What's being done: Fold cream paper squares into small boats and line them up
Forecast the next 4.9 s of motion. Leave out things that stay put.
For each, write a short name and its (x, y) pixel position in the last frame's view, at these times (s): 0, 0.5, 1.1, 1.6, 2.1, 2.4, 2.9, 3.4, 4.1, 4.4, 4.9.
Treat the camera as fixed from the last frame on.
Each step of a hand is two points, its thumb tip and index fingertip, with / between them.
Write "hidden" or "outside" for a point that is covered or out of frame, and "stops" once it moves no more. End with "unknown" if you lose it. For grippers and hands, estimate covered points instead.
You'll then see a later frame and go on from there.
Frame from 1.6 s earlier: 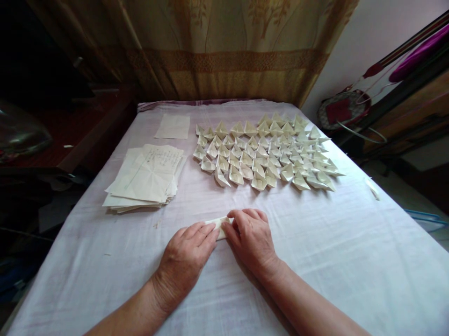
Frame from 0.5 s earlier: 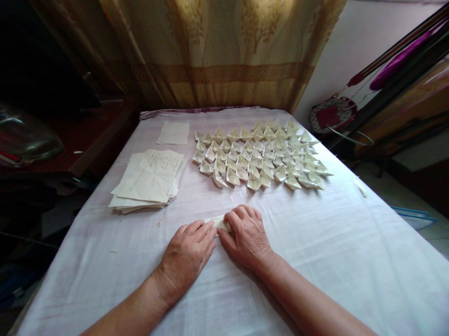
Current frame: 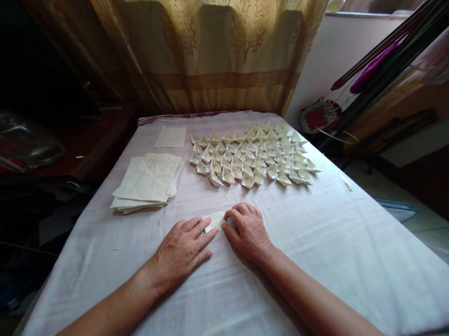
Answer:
cream paper square: (215, 221) (214, 222) (216, 222) (215, 221) (214, 222) (213, 222) (213, 226) (206, 226) (202, 229) stops
left hand: (213, 251)/(218, 232) (201, 252)/(208, 236) (213, 258)/(216, 236) (199, 244)/(205, 234) (202, 232)/(202, 223) (206, 230)/(203, 215) (209, 241)/(206, 234) (198, 229)/(202, 228) (193, 233)/(194, 233) (191, 246)/(203, 242) (191, 250)/(202, 242)
right hand: (225, 223)/(224, 221) (225, 224)/(225, 221) (224, 222)/(225, 221) (224, 222)/(225, 221) (224, 223)/(224, 220) (223, 225)/(222, 210) (222, 230)/(218, 233) (216, 232)/(210, 229) (208, 242)/(209, 243) (216, 241)/(212, 244) (211, 237)/(214, 244)

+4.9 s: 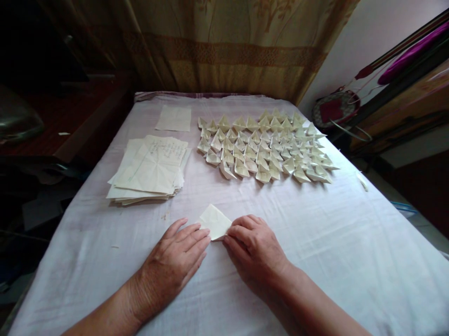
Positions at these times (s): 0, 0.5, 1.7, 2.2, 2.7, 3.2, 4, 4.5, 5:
left hand: (203, 250)/(215, 241) (201, 247)/(214, 239) (206, 247)/(215, 239) (207, 247)/(217, 241) (206, 251)/(218, 239) (201, 239)/(208, 226) (210, 241)/(212, 235) (207, 241)/(206, 238) (210, 249)/(213, 245)
right hand: (224, 236)/(227, 243) (225, 228)/(228, 236) (224, 224)/(228, 231) (225, 229)/(229, 232) (239, 231)/(233, 233) (226, 239)/(220, 236) (219, 237)/(217, 233) (215, 243)/(216, 235) (221, 245)/(217, 247)

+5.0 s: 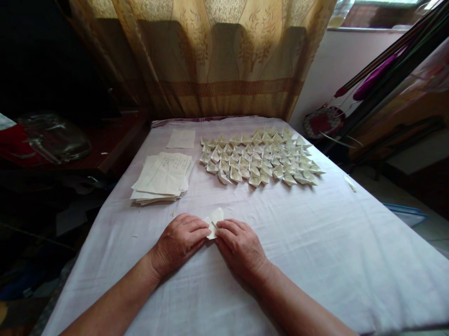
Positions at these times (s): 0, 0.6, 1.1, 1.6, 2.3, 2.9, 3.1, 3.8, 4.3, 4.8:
left hand: (208, 237)/(211, 235) (210, 232)/(208, 236) (210, 227)/(205, 230) (211, 226)/(206, 230) (209, 225)/(206, 230) (209, 226)/(203, 229) (201, 225)/(196, 230) (205, 256)/(216, 231) (207, 260)/(217, 234) (211, 262)/(217, 234)
right hand: (217, 235)/(214, 237) (219, 234)/(216, 234) (220, 232)/(218, 233) (220, 231)/(214, 230) (218, 231)/(214, 228) (219, 245)/(212, 232) (219, 245)/(213, 234) (222, 244)/(214, 236) (220, 249)/(215, 241) (224, 234)/(220, 233)

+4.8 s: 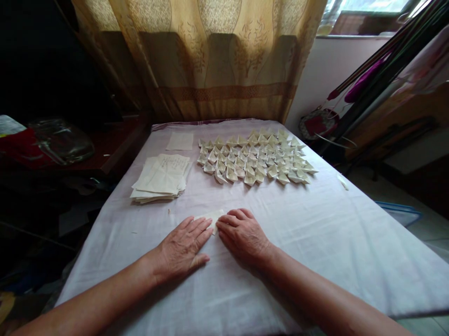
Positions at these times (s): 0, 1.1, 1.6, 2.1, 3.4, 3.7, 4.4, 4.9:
left hand: (208, 257)/(214, 231) (204, 254)/(213, 231) (212, 229)/(214, 228) (207, 229)/(215, 222) (208, 227)/(215, 224) (211, 228)/(216, 217) (211, 233)/(213, 228) (209, 229)/(212, 225)
right hand: (219, 230)/(216, 229) (219, 231)/(215, 225) (221, 227)/(216, 222) (223, 222)/(218, 225) (221, 225)/(216, 223) (224, 220)/(221, 218) (228, 232)/(222, 223) (228, 229)/(223, 226)

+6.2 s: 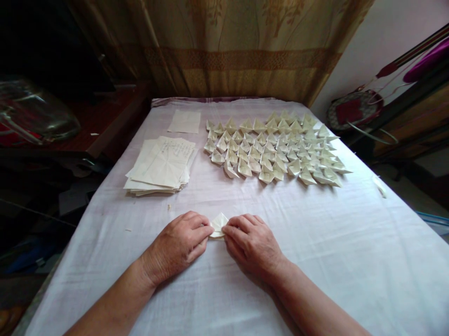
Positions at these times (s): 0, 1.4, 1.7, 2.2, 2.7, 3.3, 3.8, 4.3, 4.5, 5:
cream paper square: (219, 226) (222, 227) (221, 227) (217, 226) (220, 227) (227, 227) (230, 219) (235, 222) (234, 220) (233, 218)
left hand: (206, 236)/(216, 234) (217, 225)/(214, 228) (213, 224)/(213, 226) (205, 223)/(211, 224) (198, 221)/(206, 222) (223, 225)/(224, 217) (231, 219)/(224, 201) (235, 230)/(235, 228) (232, 223)/(229, 220) (217, 217)/(225, 219)
right hand: (227, 233)/(222, 234) (233, 225)/(236, 231) (232, 226)/(232, 229) (224, 224)/(232, 228) (236, 225)/(234, 226) (235, 224)/(234, 221) (236, 229)/(235, 209) (243, 228)/(242, 209) (239, 228)/(237, 212) (252, 218)/(240, 218)

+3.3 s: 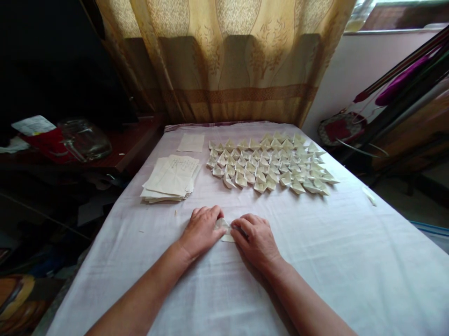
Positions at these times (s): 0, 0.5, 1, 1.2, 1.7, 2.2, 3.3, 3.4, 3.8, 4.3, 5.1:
cream paper square: (226, 231) (228, 221) (231, 223) (230, 221) (229, 218) (223, 230) (226, 228) (226, 228) (226, 228) (223, 227) (227, 229)
left hand: (222, 229)/(223, 221) (227, 220)/(223, 207) (231, 230)/(231, 228) (228, 224)/(226, 223) (216, 218)/(222, 219) (212, 234)/(216, 235) (213, 228)/(210, 231) (213, 227)/(211, 228) (214, 228)/(215, 229) (218, 231)/(213, 229) (213, 226)/(214, 226)
right hand: (234, 229)/(232, 226) (232, 231)/(231, 213) (238, 228)/(237, 212) (234, 228)/(233, 215) (245, 218)/(235, 218) (232, 238)/(227, 237) (239, 231)/(242, 239) (240, 231)/(239, 233) (241, 234)/(234, 235) (230, 230)/(233, 234) (243, 234)/(237, 233)

